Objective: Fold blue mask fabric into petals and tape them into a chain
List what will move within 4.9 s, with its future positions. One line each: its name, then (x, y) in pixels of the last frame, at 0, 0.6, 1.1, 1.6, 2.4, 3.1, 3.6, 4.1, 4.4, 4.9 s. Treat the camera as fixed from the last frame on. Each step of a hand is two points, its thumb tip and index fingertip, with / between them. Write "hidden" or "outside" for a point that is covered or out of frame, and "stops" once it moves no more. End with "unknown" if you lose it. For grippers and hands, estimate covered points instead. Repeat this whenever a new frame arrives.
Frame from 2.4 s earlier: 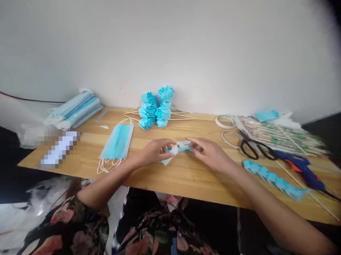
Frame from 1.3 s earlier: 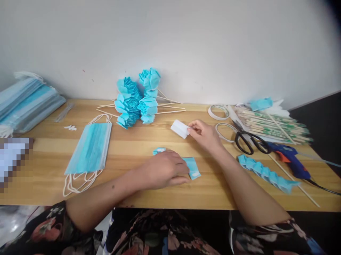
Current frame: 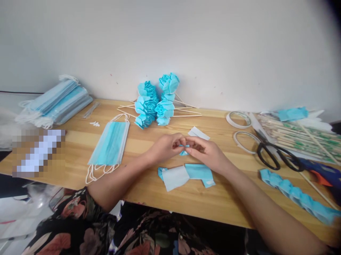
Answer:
blue and white mask fabric piece: (198, 171) (198, 171) (198, 171) (198, 171) (198, 171) (198, 171) (198, 171) (198, 171) (192, 175) (205, 161)
blue and white mask fabric piece: (175, 178) (175, 178) (175, 178) (175, 178) (175, 178) (175, 178) (175, 178) (175, 178) (178, 177) (176, 152)
folded blue fabric petal: (184, 150) (184, 148) (190, 141) (190, 145) (191, 140) (216, 127) (197, 137) (185, 148) stops
folded blue fabric petal: (161, 173) (161, 173) (161, 173) (161, 173) (161, 173) (161, 173) (161, 173) (167, 169) (172, 167) (180, 162)
left hand: (183, 148)/(183, 147) (185, 145)/(189, 135) (190, 146)/(186, 147) (187, 147)/(183, 150) (186, 143)/(183, 146) (182, 138)/(182, 140) (181, 135)/(180, 140) (190, 175)/(177, 171) (175, 173)/(173, 177) (176, 149)/(172, 151)
right hand: (187, 149)/(182, 141) (187, 150)/(182, 135) (194, 143)/(190, 131) (192, 144)/(189, 133) (196, 138)/(191, 131) (222, 126)/(219, 118) (207, 133)/(201, 126) (201, 165)/(201, 169) (195, 173)/(194, 174) (213, 152)/(207, 152)

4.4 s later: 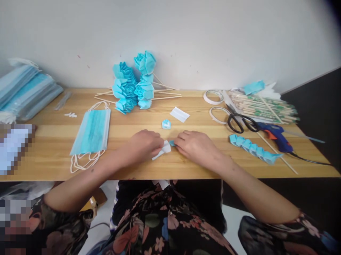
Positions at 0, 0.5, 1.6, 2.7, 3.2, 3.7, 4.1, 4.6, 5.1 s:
blue and white mask fabric piece: (173, 144) (184, 130) (181, 132) stops
blue and white mask fabric piece: (163, 149) (157, 125) (163, 116) (169, 141) stops
folded blue fabric petal: (156, 142) (162, 136) (171, 127) (181, 120) (179, 120) (164, 121) (152, 119) (155, 121) (149, 123)
left hand: (160, 148)/(158, 152) (157, 123)/(154, 127) (167, 116)/(164, 114) (180, 118)/(172, 126) (175, 121)/(172, 127) (161, 114)/(157, 125) (151, 115)/(149, 120) (153, 114)/(153, 119) (144, 109)/(147, 117)
right hand: (177, 146)/(178, 147) (191, 124)/(186, 126) (174, 129)/(170, 117) (187, 123)/(185, 128) (186, 117)/(182, 112) (168, 126)/(164, 115) (159, 121)/(153, 109) (161, 121)/(156, 110) (156, 122)/(150, 113)

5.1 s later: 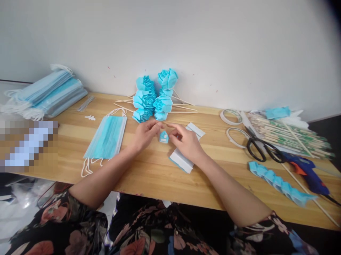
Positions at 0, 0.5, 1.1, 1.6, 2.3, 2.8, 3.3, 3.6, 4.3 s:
white mask fabric piece: (196, 130) (196, 130) (196, 128) (191, 118) (184, 129) (195, 162) (195, 142) (211, 136) (206, 149)
blue and white mask fabric piece: (194, 150) (194, 150) (194, 150) (194, 150) (194, 150) (206, 131) (194, 136) (201, 147) hidden
blue and white mask fabric piece: (182, 161) (182, 161) (182, 161) (182, 161) (182, 161) (182, 161) (182, 161) (182, 161) (188, 143)
left hand: (162, 123)/(163, 130) (164, 130)/(162, 136) (169, 134)/(165, 141) (181, 131)/(181, 124) (183, 131)/(180, 137) (193, 158)/(185, 163) (189, 143)/(183, 150) (188, 143)/(185, 149) (188, 139)/(184, 145)
right hand: (171, 136)/(166, 126) (207, 124)/(201, 121) (202, 127)/(201, 128) (194, 121)/(193, 117) (196, 138)/(195, 137) (210, 127)/(209, 124) (195, 138)/(188, 125) (205, 132)/(201, 118) (204, 130)/(192, 127)

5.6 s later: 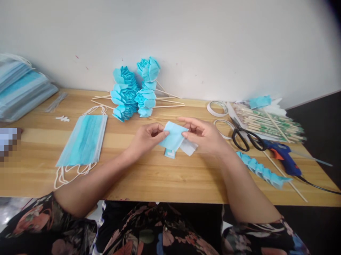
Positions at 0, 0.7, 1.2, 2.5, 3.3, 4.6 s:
blue and white mask fabric piece: (173, 136) (186, 135) (193, 134) stops
folded blue fabric petal: (170, 153) (170, 153) (172, 146) (179, 127) (173, 137) (170, 142)
left hand: (171, 133)/(165, 137) (164, 122)/(162, 131) (165, 122)/(163, 132) (162, 123)/(159, 128) (158, 132)/(155, 137) (174, 150)/(170, 152)
right hand: (184, 133)/(177, 119) (172, 143)/(172, 146) (176, 140)/(177, 143) (188, 130)/(180, 115) (182, 135)/(171, 125) (274, 153)/(260, 145)

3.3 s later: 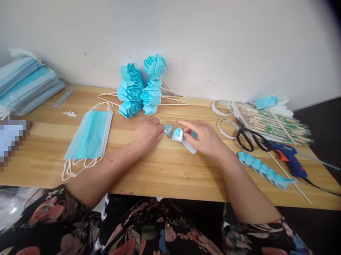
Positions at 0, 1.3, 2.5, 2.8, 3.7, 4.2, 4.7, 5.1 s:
folded blue fabric petal: hidden hidden hidden hidden hidden (174, 186) (155, 129) (155, 131)
folded blue fabric petal: (178, 135) (173, 141) stops
chain of blue petals: (265, 171) (265, 171) (189, 227) (167, 202) (175, 219) (191, 196) (213, 190) (208, 188)
left hand: (163, 130)/(160, 134) (178, 147)/(174, 150) (167, 227)/(173, 232) (155, 193)/(155, 192) (137, 216)/(144, 212) (172, 188)/(167, 187) (154, 132)/(153, 135) (152, 133)/(151, 135)
right hand: (187, 133)/(176, 123) (281, 153)/(266, 145) (197, 230)/(189, 226) (169, 206)/(167, 201) (176, 239)/(169, 234) (191, 215)/(187, 210) (211, 203)/(198, 190) (206, 200)/(194, 191)

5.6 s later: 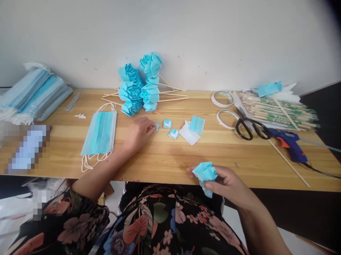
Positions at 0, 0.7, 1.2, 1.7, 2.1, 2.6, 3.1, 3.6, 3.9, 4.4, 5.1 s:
white mask fabric piece: (189, 135) (189, 135) (189, 135) (189, 135) (189, 135) (189, 135) (189, 135) (189, 135) (189, 135) (182, 140) (183, 141)
blue and white mask fabric piece: (197, 125) (197, 125) (197, 125) (197, 125) (197, 125) (197, 125) (197, 125) (197, 125) (197, 125) (188, 133) (195, 133)
folded blue fabric petal: (157, 126) (160, 127) (164, 127) (159, 120) (151, 123) (155, 126) stops
chain of blue petals: (205, 175) (221, 144) (225, 150) (225, 150) (225, 150) (225, 150) (225, 150) (229, 143) (246, 144) (251, 150) (251, 150)
left hand: (155, 126)/(154, 129) (157, 129)/(159, 129) (160, 132)/(161, 132) (150, 125)/(154, 119) (145, 121)/(149, 116) (149, 122)/(152, 122) (151, 126)/(154, 128) (149, 126)/(150, 127) (158, 125)/(160, 126) (181, 147)/(177, 147) (195, 146)/(193, 141)
right hand: (204, 185)/(196, 179) (216, 139)/(213, 141) (181, 125)/(175, 121) (167, 119)/(163, 114) (159, 119)/(155, 117) (159, 121)/(156, 120) (171, 116)/(163, 112) (228, 149)/(221, 149) (244, 144)/(237, 140) (188, 140)/(184, 137) (243, 127)/(245, 120)

